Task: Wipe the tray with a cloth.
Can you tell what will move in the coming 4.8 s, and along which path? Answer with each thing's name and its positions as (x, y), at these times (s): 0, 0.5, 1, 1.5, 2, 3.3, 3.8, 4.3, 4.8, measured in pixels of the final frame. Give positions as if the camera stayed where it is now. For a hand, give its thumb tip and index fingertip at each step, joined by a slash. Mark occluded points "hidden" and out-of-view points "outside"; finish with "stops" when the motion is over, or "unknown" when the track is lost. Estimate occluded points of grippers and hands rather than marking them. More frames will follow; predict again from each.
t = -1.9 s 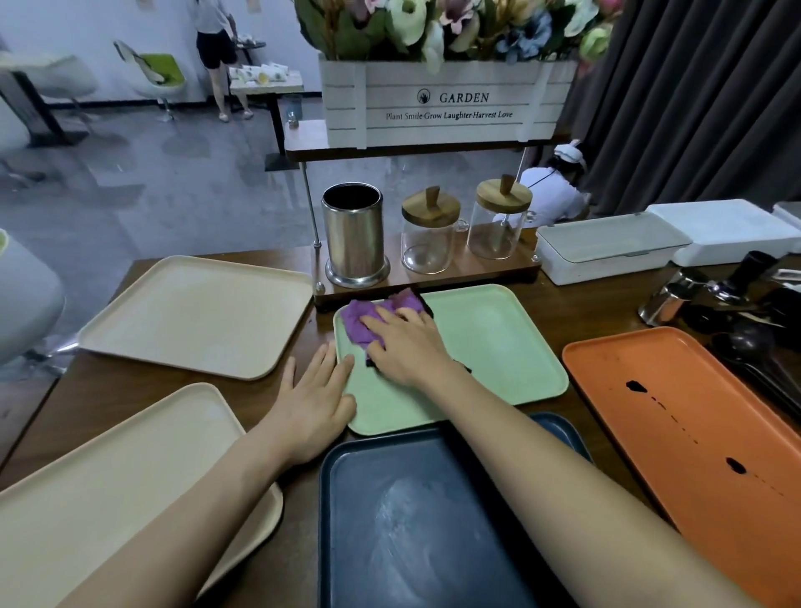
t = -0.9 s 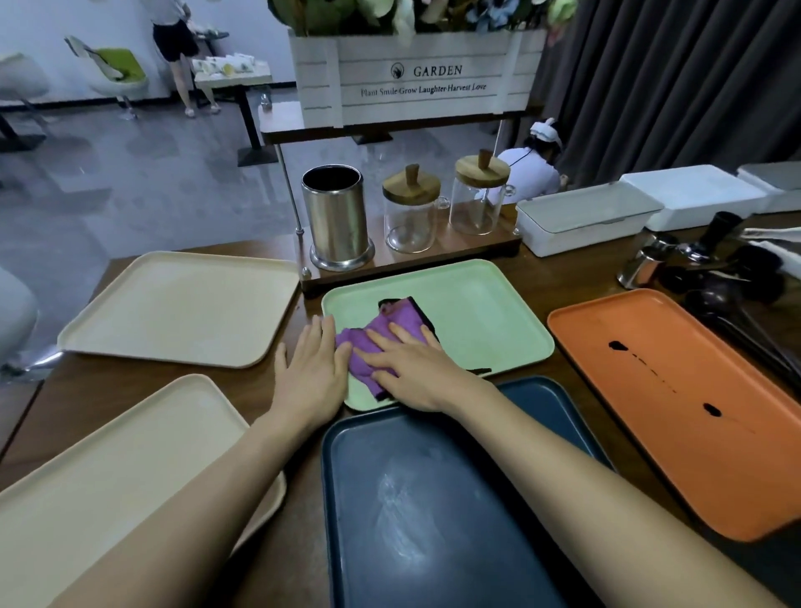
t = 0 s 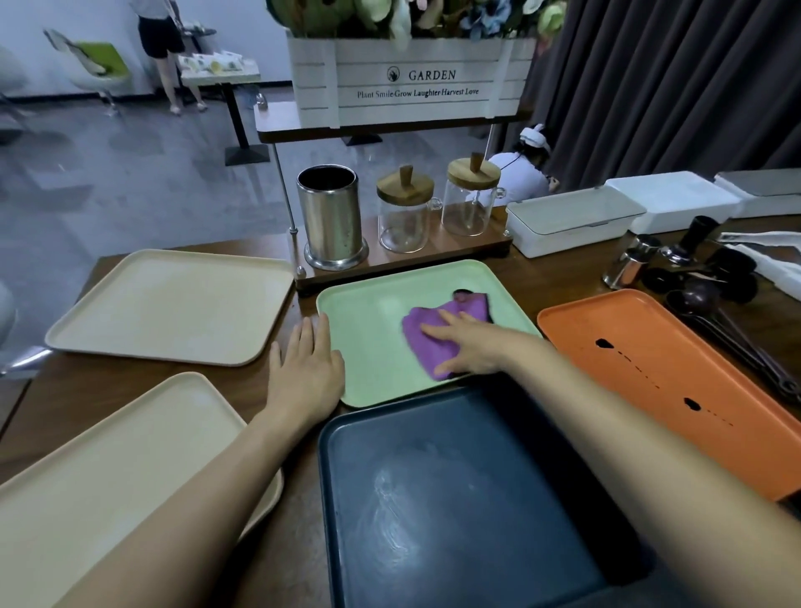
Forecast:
purple cloth: (444, 331) (391, 335) (457, 321) (736, 341) (634, 352) (664, 403) (728, 414) (732, 425) (638, 331)
left hand: (327, 344)/(316, 310) (331, 346)/(318, 311) (329, 349)/(320, 314) (658, 420)/(613, 363) (782, 502)/(633, 429) (761, 510)/(635, 414) (769, 521)/(625, 415) (764, 515)/(623, 413) (700, 493)/(629, 424)
right hand: (435, 371)/(423, 320) (367, 381)/(365, 325) (458, 339)/(437, 321) (735, 348)/(714, 315) (631, 366)/(600, 341) (660, 441)/(613, 414) (740, 442)/(692, 423) (741, 459)/(699, 434) (631, 355)/(607, 326)

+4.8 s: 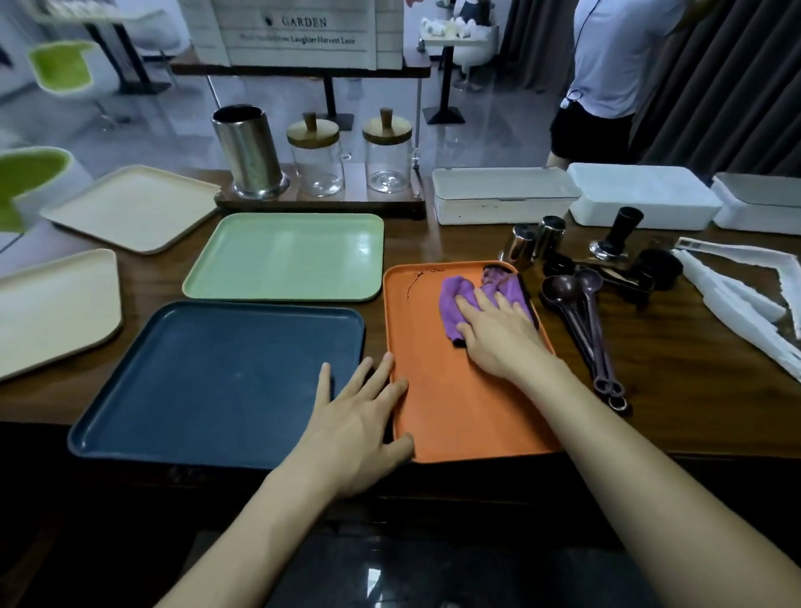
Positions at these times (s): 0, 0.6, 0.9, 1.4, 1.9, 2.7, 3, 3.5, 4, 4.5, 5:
purple cloth: (483, 301) (451, 278) (467, 282) (449, 367) (444, 302) (447, 358) (446, 376) (509, 387) (484, 323) (455, 275) (457, 276)
left hand: (413, 433)/(406, 370) (432, 443)/(407, 371) (441, 469)/(407, 373) (444, 467)/(411, 361) (442, 466)/(404, 375) (448, 461)/(403, 350) (439, 456)/(410, 341) (441, 467)/(406, 351) (436, 465)/(407, 357) (440, 461)/(408, 359) (435, 458)/(409, 358)
right hand: (462, 320)/(461, 292) (435, 294)/(429, 277) (442, 299)/(442, 286) (439, 398)/(416, 363) (417, 322)/(411, 293) (415, 386)/(409, 341) (401, 422)/(401, 364) (526, 435)/(489, 375) (452, 355)/(460, 307) (431, 293)/(435, 269) (421, 295)/(434, 264)

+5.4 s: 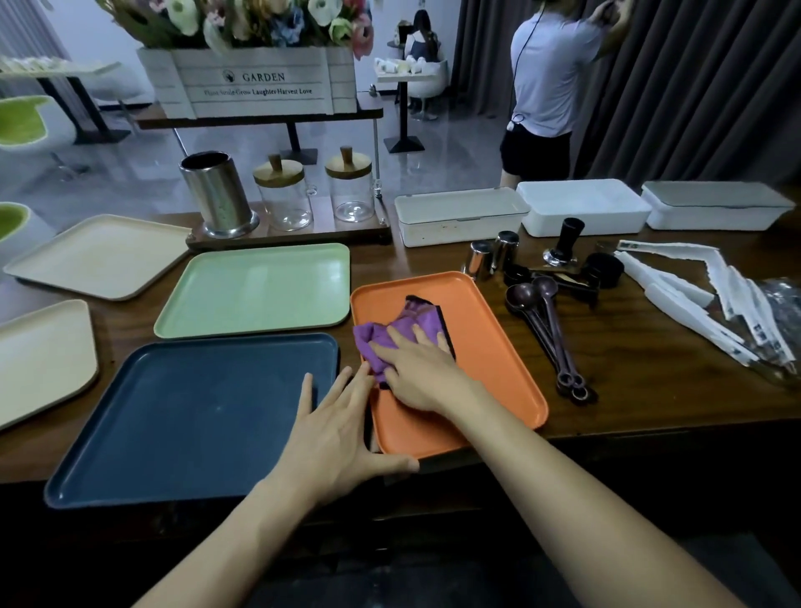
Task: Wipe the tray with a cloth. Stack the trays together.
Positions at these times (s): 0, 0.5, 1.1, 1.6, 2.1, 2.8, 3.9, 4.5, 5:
purple cloth: (400, 336) (460, 355) (438, 388) (439, 387) (416, 383) (488, 402) hidden hidden hidden
left hand: (423, 460)/(375, 361) (419, 462)/(381, 371) (417, 462)/(381, 372) (419, 464)/(384, 374) (418, 463)/(376, 353) (416, 463)/(378, 366) (95, 558)/(102, 503) outside (41, 274)/(46, 249)
right hand: (388, 366)/(369, 337) (451, 382)/(434, 349) (440, 416)/(415, 383) (450, 412)/(420, 385) (390, 429)/(384, 378) (523, 416)/(479, 394) (271, 436)/(252, 409) (68, 304)/(100, 279) (83, 278)/(124, 254)

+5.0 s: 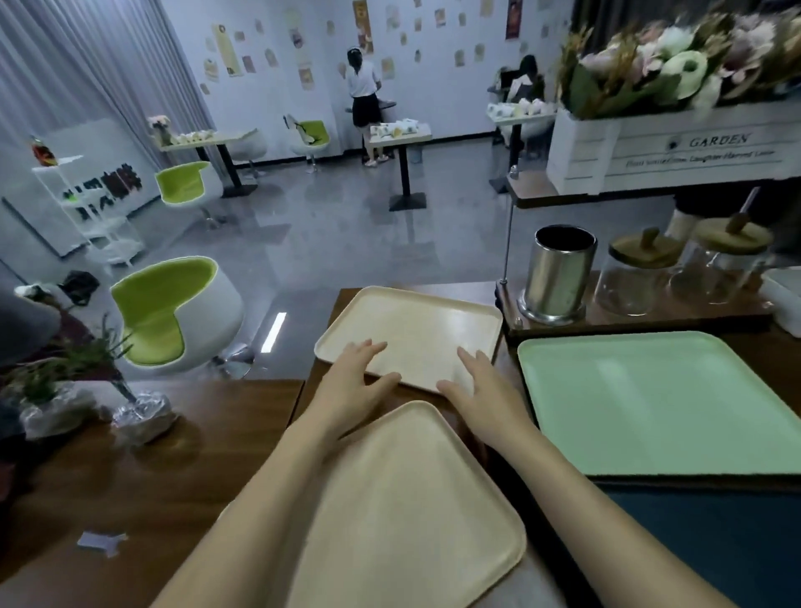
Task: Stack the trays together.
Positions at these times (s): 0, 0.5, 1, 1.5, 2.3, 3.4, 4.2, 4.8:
beige tray: (411, 336) (404, 327) (396, 318) (403, 329) stops
beige tray: (388, 520) (388, 520) (388, 520) (388, 520) (363, 561) (370, 389) (405, 316) (401, 319)
left hand: (397, 373)/(385, 339) (364, 354)/(346, 328) (368, 357)/(344, 340) (343, 383)/(324, 351) outside (323, 455)/(281, 395) (367, 333)/(345, 308) (378, 346)/(349, 318)
right hand: (441, 379)/(462, 346) (425, 369)/(466, 328) (419, 353)/(456, 347) (434, 382)/(449, 339) outside/(454, 499) (418, 429)/(466, 347) (432, 323)/(464, 327) (427, 336)/(467, 330)

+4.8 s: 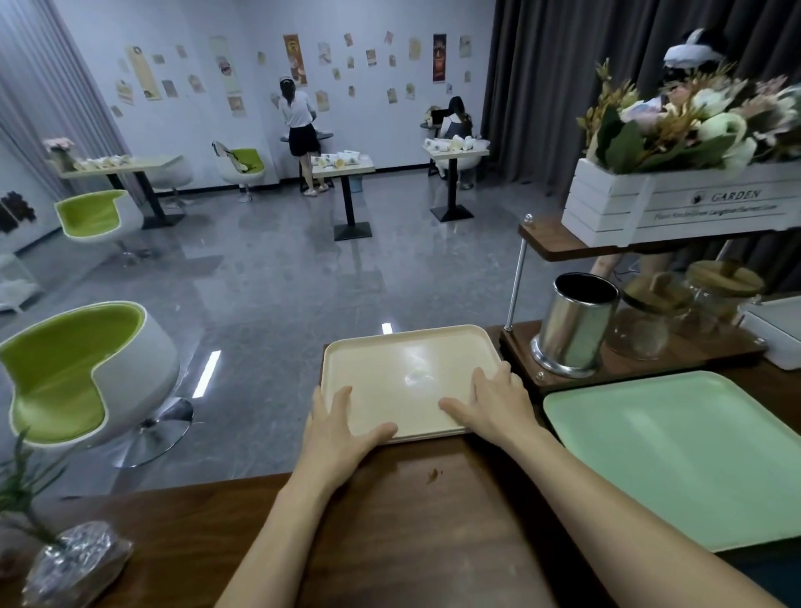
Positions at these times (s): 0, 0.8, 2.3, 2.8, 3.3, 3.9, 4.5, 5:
light green tray: (682, 451) (682, 451) (723, 463) (708, 485) (546, 517) (415, 383) stops
beige tray: (411, 382) (434, 425) stops
left hand: (395, 422)/(347, 385) (588, 511)/(543, 456) (749, 536)/(639, 473) (757, 594)/(624, 500) outside/(462, 544) (381, 444)/(341, 399) (369, 415)/(338, 387) (376, 416)/(345, 394)
right hand: (443, 399)/(479, 386) (680, 476)/(662, 455) outside outside (667, 548)/(651, 479) (472, 392)/(486, 367) (472, 398)/(482, 389) (489, 403)/(494, 390)

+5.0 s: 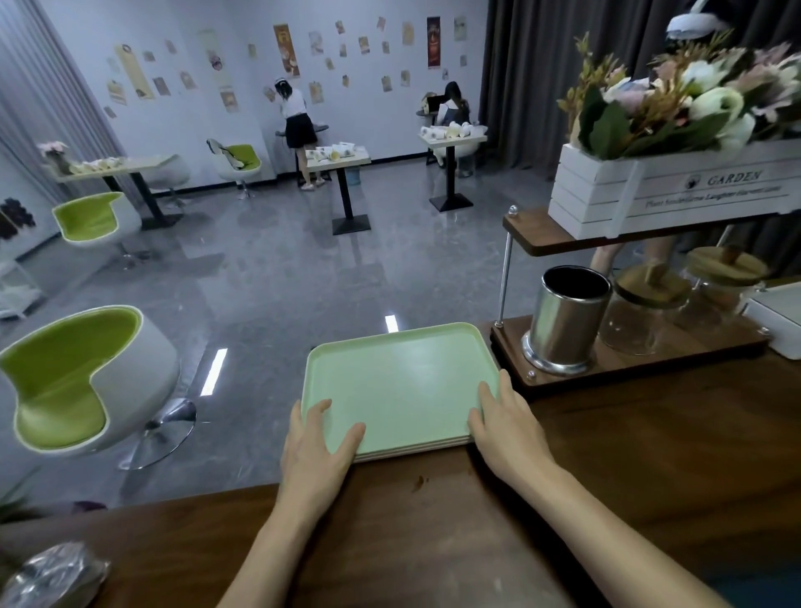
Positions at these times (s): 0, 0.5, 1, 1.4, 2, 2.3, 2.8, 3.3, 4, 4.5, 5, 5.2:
dark blue tray: (766, 593) (766, 593) (766, 593) outside outside outside (672, 565) (478, 501) (393, 382) (401, 384) stops
left hand: (359, 424)/(329, 400) (400, 462)/(352, 411) outside outside outside outside outside (430, 572)/(377, 526) (340, 404)/(318, 391) (347, 402)/(328, 390) (344, 409)/(331, 398) (338, 407)/(328, 409)
right hand: (477, 405)/(484, 391) (527, 466)/(520, 425) outside outside outside outside outside (590, 576)/(583, 483) (443, 385)/(468, 353) (457, 385)/(485, 363) (469, 382)/(486, 365) (478, 393)/(482, 381)

